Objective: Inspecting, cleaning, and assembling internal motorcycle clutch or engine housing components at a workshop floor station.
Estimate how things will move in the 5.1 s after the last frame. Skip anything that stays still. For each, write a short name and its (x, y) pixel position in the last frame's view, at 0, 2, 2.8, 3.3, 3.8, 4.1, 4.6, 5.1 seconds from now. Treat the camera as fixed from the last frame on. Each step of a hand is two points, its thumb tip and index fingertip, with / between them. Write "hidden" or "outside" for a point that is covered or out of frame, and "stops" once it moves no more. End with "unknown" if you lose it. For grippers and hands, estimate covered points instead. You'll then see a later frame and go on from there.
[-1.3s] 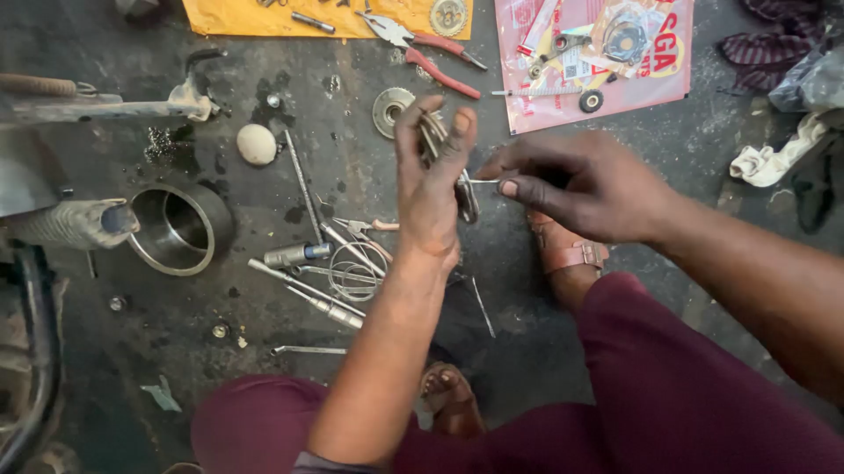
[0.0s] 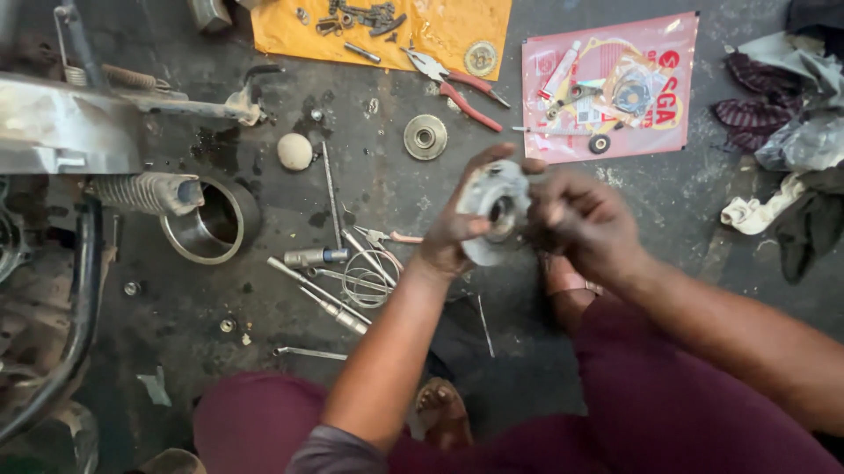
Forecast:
round silver flange plate: (494, 212) (421, 240) stops
black wiping rag: hidden outside outside outside (471, 342) (330, 300) (334, 320) (77, 274)
left hand: (483, 227)/(507, 150) (292, 446)/(302, 424) outside (343, 445)/(361, 391) (271, 271)/(312, 206) (292, 233)/(314, 143) (255, 206)/(247, 144) (382, 160)/(414, 132)

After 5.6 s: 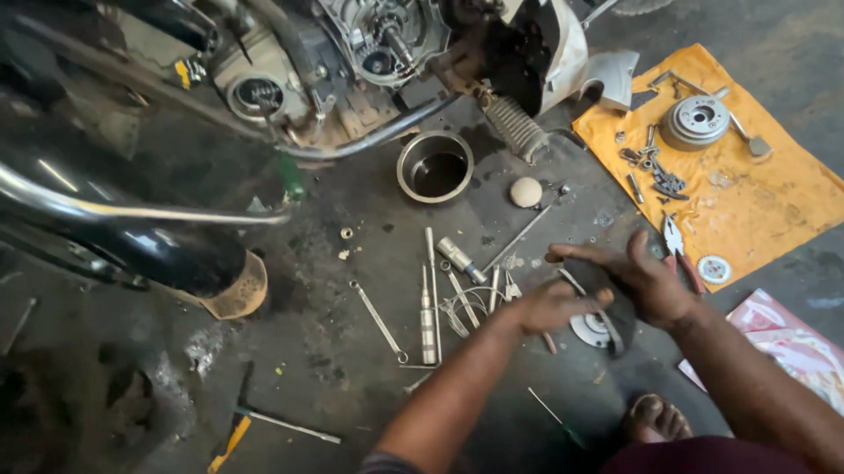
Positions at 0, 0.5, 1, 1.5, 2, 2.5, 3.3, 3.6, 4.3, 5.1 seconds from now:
black wiping rag: (604, 296) (517, 262) (607, 269) (505, 246) (449, 217) (440, 245) (444, 238) (445, 229) (440, 237) (427, 169)
pale gasket scraps: hidden hidden hidden hidden hidden (431, 221) (431, 210) (424, 206) (425, 210) (440, 121)
left hand: (608, 297)/(605, 287) (511, 232)/(514, 241) (623, 282)/(608, 242) (458, 213)/(485, 189) (420, 191)/(429, 184) (409, 223)/(417, 218) (414, 218)/(418, 209) (416, 215)/(416, 205) (415, 221)/(414, 210) (416, 119)/(410, 94)
right hand: (637, 233)/(560, 238) (529, 312)/(527, 254) (551, 221)/(576, 185) (509, 250)/(507, 229) (468, 91)/(463, 44) (520, 212)/(520, 188) (486, 156)/(484, 135) (463, 93)/(458, 69) (460, 77)/(457, 57) (473, 136)/(457, 115)

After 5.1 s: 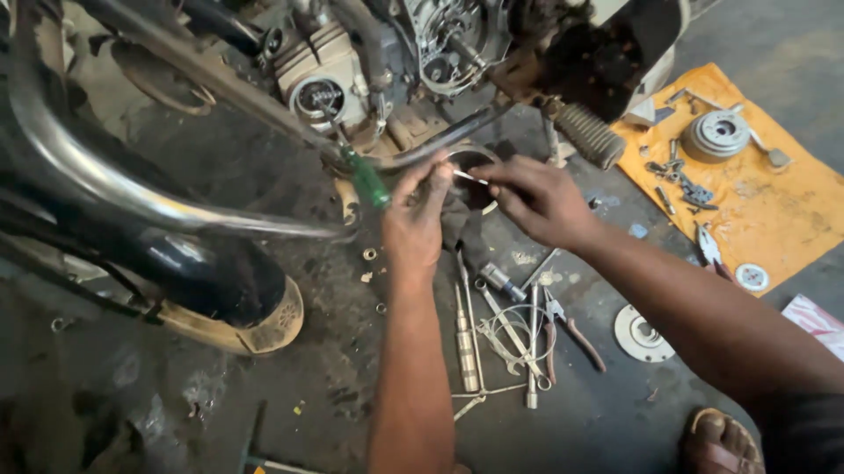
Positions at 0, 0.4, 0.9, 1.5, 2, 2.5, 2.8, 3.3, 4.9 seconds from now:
black wiping rag: (459, 221) (482, 245) (483, 251) (478, 259) (476, 261) (473, 262) (473, 264) (466, 244) outside
pale gasket scraps: (464, 175) (458, 189) (467, 213) (469, 210) (466, 212) (461, 196) (458, 185) (452, 164) hidden
left hand: (443, 174)/(433, 152) (446, 198)/(442, 187) (451, 204)/(448, 191) (449, 206)/(447, 193) (449, 211)/(447, 199) (444, 217)/(443, 205) (443, 219)/(441, 207) (442, 196)/(436, 180) outside
right hand: (497, 188)/(480, 169) (503, 86)/(498, 65) (504, 47)/(500, 21) (511, 46)/(508, 12) (504, 40)/(497, 16) (490, 38)/(484, 21) (481, 43)/(476, 30) (516, 149)/(482, 142) unknown

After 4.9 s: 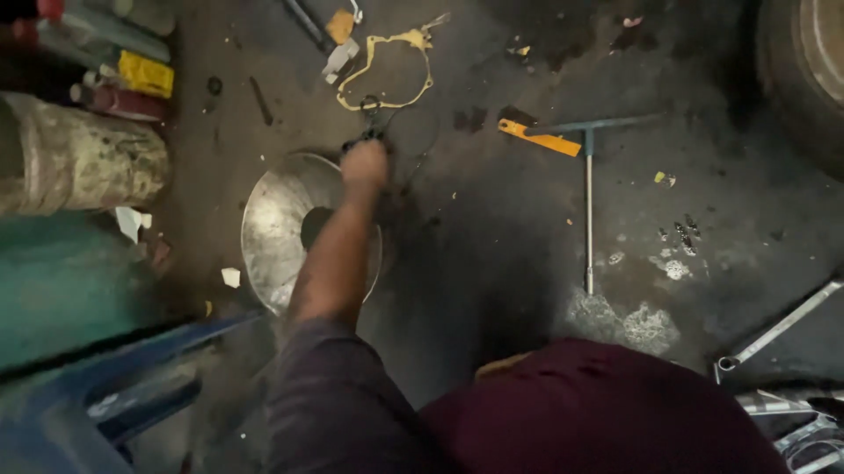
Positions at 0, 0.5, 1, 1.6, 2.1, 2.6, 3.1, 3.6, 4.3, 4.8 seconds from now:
black wiping rag: (363, 142) (512, 181) outside outside outside outside outside outside stops
left hand: (378, 152)/(377, 155) (359, 136)/(353, 135) (798, 292)/outside outside outside outside outside outside outside unknown

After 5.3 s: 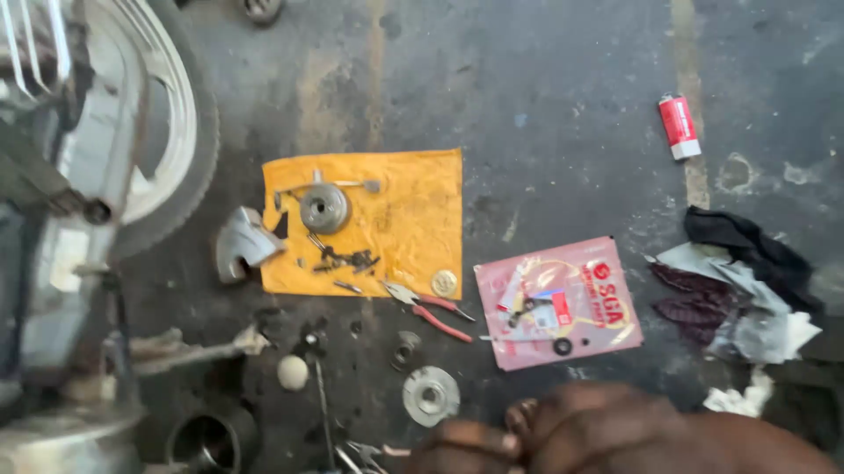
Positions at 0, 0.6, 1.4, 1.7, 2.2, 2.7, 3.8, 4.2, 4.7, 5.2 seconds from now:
small clear and brown seal packet: hidden (491, 324) (516, 309) (534, 307) (552, 304) (580, 292) (575, 276) stops
large thin black O-ring: hidden hidden (531, 307) (542, 308) (506, 310) (496, 321) (613, 274) (611, 276) (595, 275) (568, 274)
round black oil seal: hidden (488, 327) (484, 324) (505, 332) (487, 327) (468, 348) (533, 312) (522, 323) (490, 318) (525, 310)
right hand: (575, 454)/(558, 448) (502, 325)/(499, 302) (517, 306)/(510, 281) (534, 297)/(533, 272) (571, 286)/(573, 265) (537, 303)/(541, 283) (596, 286)/(598, 282) (589, 260)/(591, 255) (581, 253)/(583, 249) (561, 273)/(564, 252)

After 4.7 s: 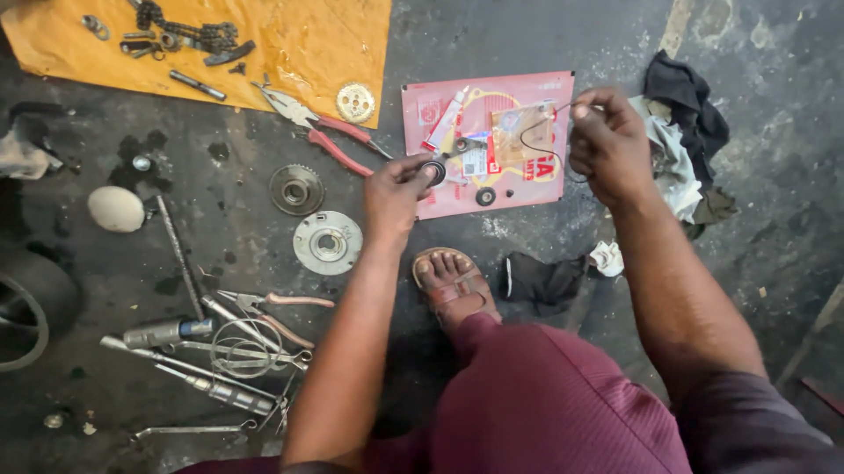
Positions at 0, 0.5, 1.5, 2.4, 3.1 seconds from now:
dark steel sprocket gear: (295, 190) (295, 190) (295, 190) (226, 202) (485, 203)
black wiping rag: (543, 280) (543, 280) (543, 280) (543, 280) (586, 272)
large thin black O-ring: (551, 138) (524, 132) (527, 117) stops
round black oil seal: (431, 172) (472, 168) (501, 140) stops
left hand: (431, 170)/(431, 156) (462, 174)/(461, 159) (350, 190)/(333, 175) (248, 214)/(198, 187) (369, 206)/(431, 154)
right hand: (582, 112)/(584, 107) (547, 135)/(564, 108) (508, 154)/(507, 145) (540, 135)/(549, 118) (589, 284)/(610, 289)

